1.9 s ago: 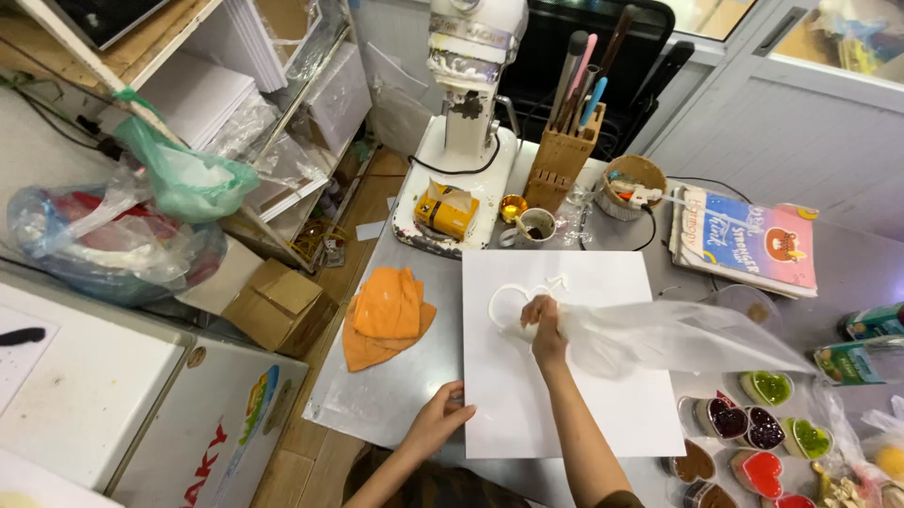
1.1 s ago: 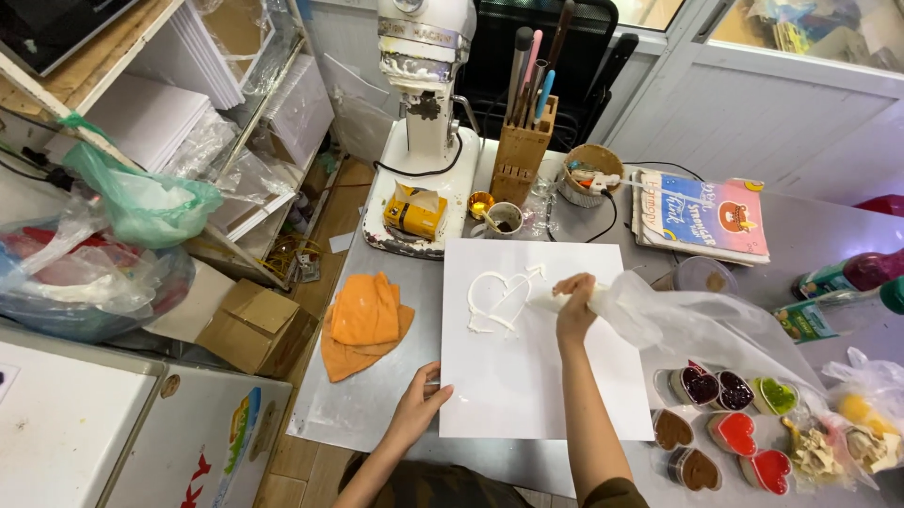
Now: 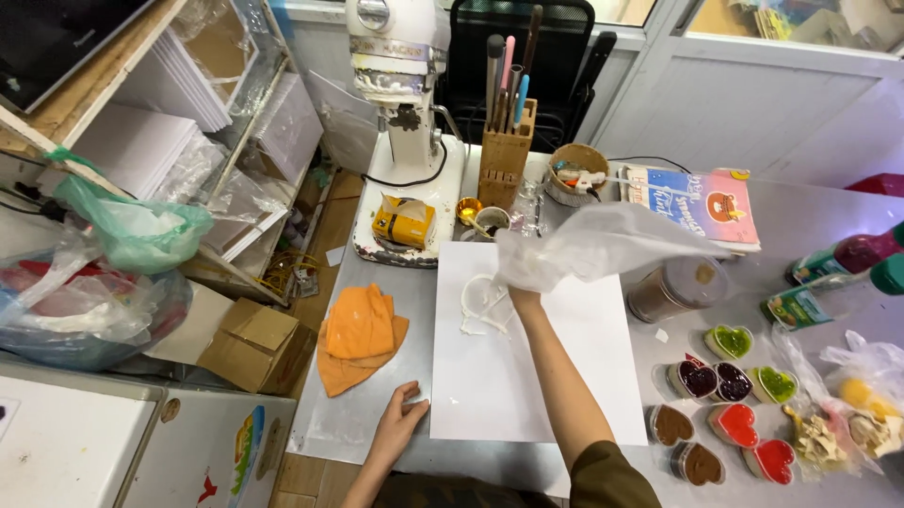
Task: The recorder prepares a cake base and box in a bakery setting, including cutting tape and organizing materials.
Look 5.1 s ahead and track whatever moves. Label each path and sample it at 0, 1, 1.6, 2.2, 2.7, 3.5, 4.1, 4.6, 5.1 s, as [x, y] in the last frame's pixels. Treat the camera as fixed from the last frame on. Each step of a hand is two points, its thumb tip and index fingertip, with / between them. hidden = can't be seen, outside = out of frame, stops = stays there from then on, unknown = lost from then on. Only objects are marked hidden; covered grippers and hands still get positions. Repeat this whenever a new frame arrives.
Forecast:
clear piping bag of white cream: [586, 247] [635, 307] [642, 287] [651, 270] [366, 364] [465, 383] stops
long palette knife with wooden handle: [530, 54] [530, 54] [530, 54] [530, 54] [530, 54] [537, 52] outside outside outside
left hand: [425, 402]/[416, 383] [424, 402]/[420, 389] [428, 404]/[428, 393] [421, 409]/[419, 400] [414, 456]/[405, 442] unknown
right hand: [512, 253]/[512, 245] [530, 277]/[519, 289] [561, 281]/[552, 301] [547, 262]/[538, 271] [382, 393]/[397, 350] [534, 71]/[562, 46] outside [493, 459]/[477, 436] outside

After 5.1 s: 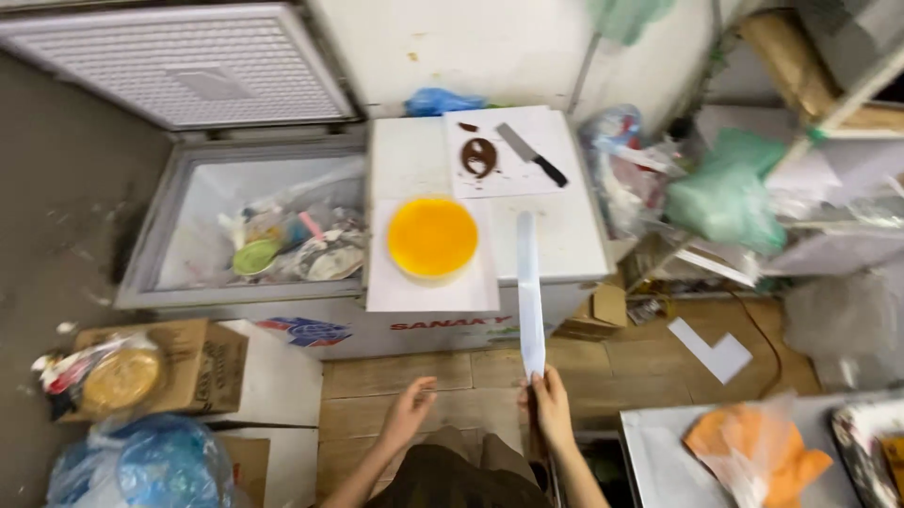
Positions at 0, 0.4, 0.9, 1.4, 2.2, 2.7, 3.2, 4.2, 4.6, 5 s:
long palette knife with wooden handle: [531, 332] [481, 318] [470, 301] [506, 312] [446, 366] [402, 309] [392, 280] [422, 292] [617, 438] outside
round yellow glazed cake: [432, 240] [432, 240] [432, 240] [411, 232] [417, 211] [417, 201] stops
small stained white square board: [432, 261] [432, 261] [394, 276] [411, 249] [420, 229] [420, 242] [417, 211] stops
left hand: [437, 400]/[438, 384] [347, 336]/[333, 325] [341, 320]/[333, 306] [366, 312]/[338, 310] [389, 308]/[367, 279] [363, 300]/[363, 292] [392, 296]/[366, 260] [386, 277]/[375, 244] [389, 282]/[388, 250] [392, 305]/[404, 290]
right hand: [536, 374]/[529, 369] [499, 341]/[501, 352] [490, 339]/[495, 347] [537, 363]/[548, 359] [496, 417]/[505, 416] [433, 363]/[450, 377] [420, 331]/[438, 351] [441, 350]/[463, 352] [586, 483]/outside outside

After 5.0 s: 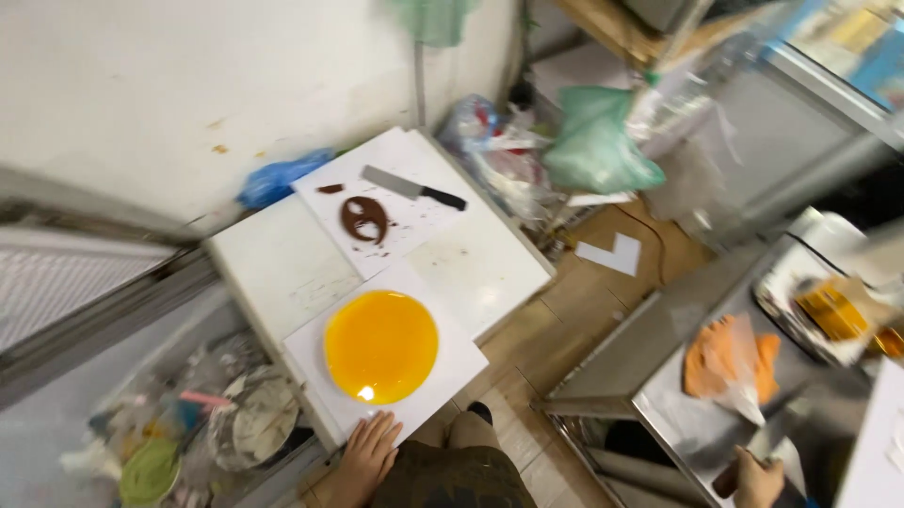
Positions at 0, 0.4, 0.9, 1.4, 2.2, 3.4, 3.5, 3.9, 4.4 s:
round yellow glazed cake: [380, 347] [380, 347] [380, 347] [380, 347] [380, 347] [380, 347] [380, 347] [350, 368] [381, 334]
small stained white square board: [386, 358] [386, 358] [386, 358] [386, 358] [386, 358] [359, 414] [360, 414] [371, 387] [397, 354]
black-handled wide-blade knife: [412, 188] [412, 188] [491, 226] [556, 227] [545, 288] [412, 367] [421, 370] [440, 385] [431, 318]
left hand: [395, 449]/[397, 423] [412, 473]/[401, 456] [447, 484]/[432, 473] [523, 337]/[497, 317] [502, 357]/[495, 306] outside outside [367, 467]/[350, 477] [399, 434]/[384, 441]
right hand: [735, 443]/[752, 448] [614, 291]/[616, 273] [495, 258]/[483, 237] [535, 318]/[540, 305] [569, 367]/[573, 361] [474, 386]/[479, 385] [484, 391]/[493, 391] [510, 405]/[511, 400] [483, 371]/[493, 376]

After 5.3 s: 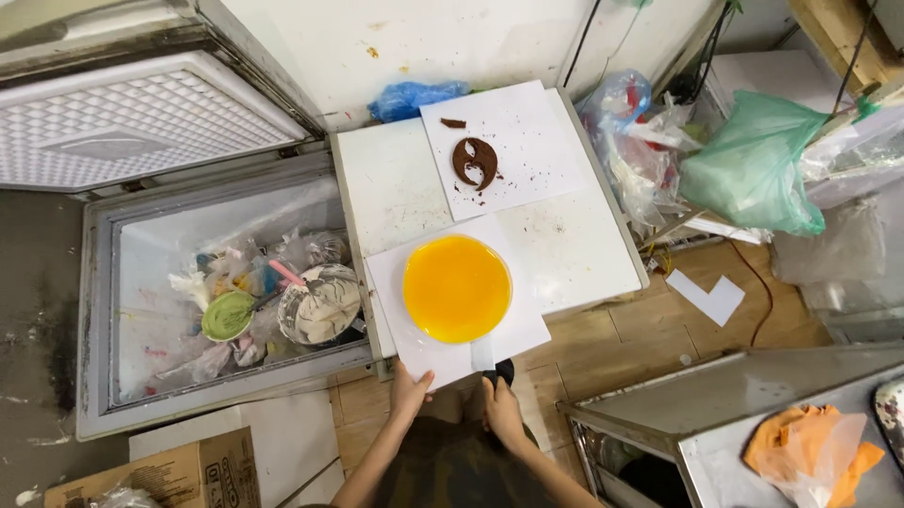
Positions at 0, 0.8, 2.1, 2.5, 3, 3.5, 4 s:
round yellow glazed cake: [456, 288] [445, 275] [439, 304] [442, 312] [444, 315] stops
small stained white square board: [456, 303] [449, 293] [442, 331] stops
black-handled wide-blade knife: [483, 357] [467, 343] [486, 353] [504, 338] stops
left hand: [431, 371]/[413, 358] [431, 366]/[414, 356] [388, 337]/[413, 338] [399, 342]/[407, 338] [402, 349]/[408, 339] [367, 324]/[394, 319] [378, 319]/[390, 310]
right hand: [484, 380]/[488, 390] [468, 357]/[467, 376] [499, 367]/[499, 383] [509, 348]/[519, 368] [507, 345]/[517, 364] [506, 345]/[520, 367] [504, 344]/[509, 364]

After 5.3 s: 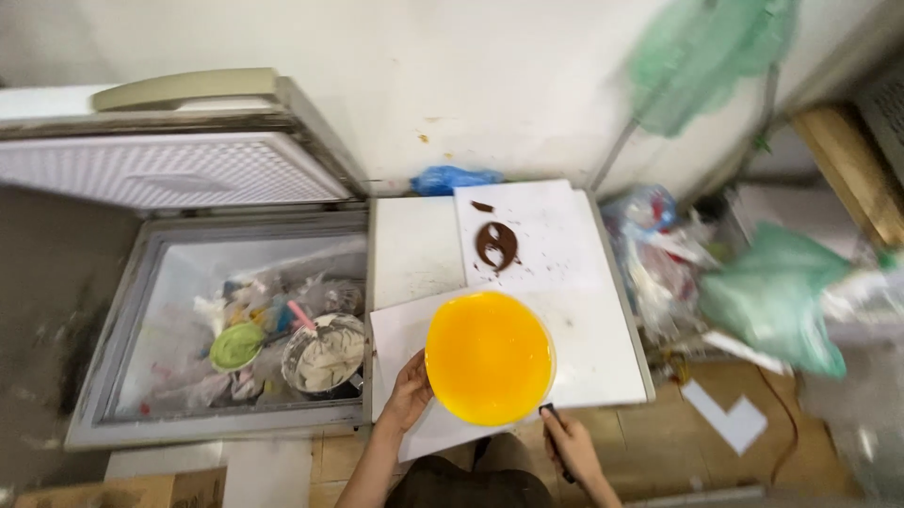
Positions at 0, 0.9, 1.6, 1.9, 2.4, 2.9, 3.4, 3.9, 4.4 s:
round yellow glazed cake: [489, 358] [785, 494] outside outside outside outside outside outside outside
black-handled wide-blade knife: [542, 405] outside outside outside outside outside outside outside outside
left hand: [429, 371]/[433, 347] [713, 423]/[737, 415] [896, 484]/[885, 481] [881, 471]/[871, 464] outside outside [903, 446]/[884, 406] [885, 437]/[869, 400] [869, 433]/[865, 413]
right hand: [548, 414]/[550, 438] outside outside outside outside outside outside outside outside

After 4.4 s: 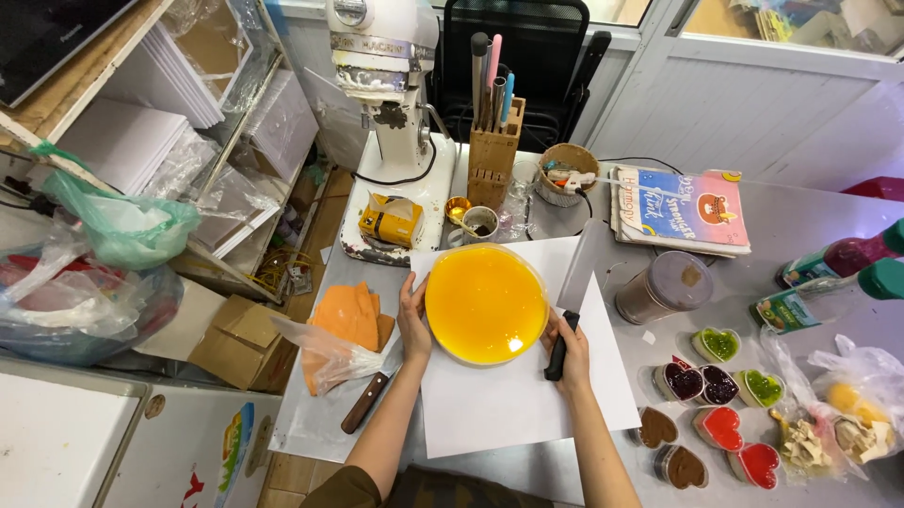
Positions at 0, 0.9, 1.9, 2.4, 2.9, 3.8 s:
large white square cake board: [520, 346] [520, 346] [537, 330] [540, 333] [551, 404] hidden
round yellow glazed cake: [486, 303] [505, 296] [517, 282] [525, 313] [525, 313] hidden
black-handled wide-blade knife: [575, 288] [618, 296] [676, 347] [670, 333] [560, 380] [234, 455]
left hand: [401, 300]/[412, 274] [428, 271]/[424, 248] [481, 339]/[459, 256] [468, 349]/[434, 291] [393, 456]/[372, 430] outside
right hand: [565, 318]/[559, 333] [595, 320]/[582, 331] [636, 368]/[629, 361] [635, 364]/[629, 355] [555, 433]/[546, 422] [254, 491]/[266, 469]

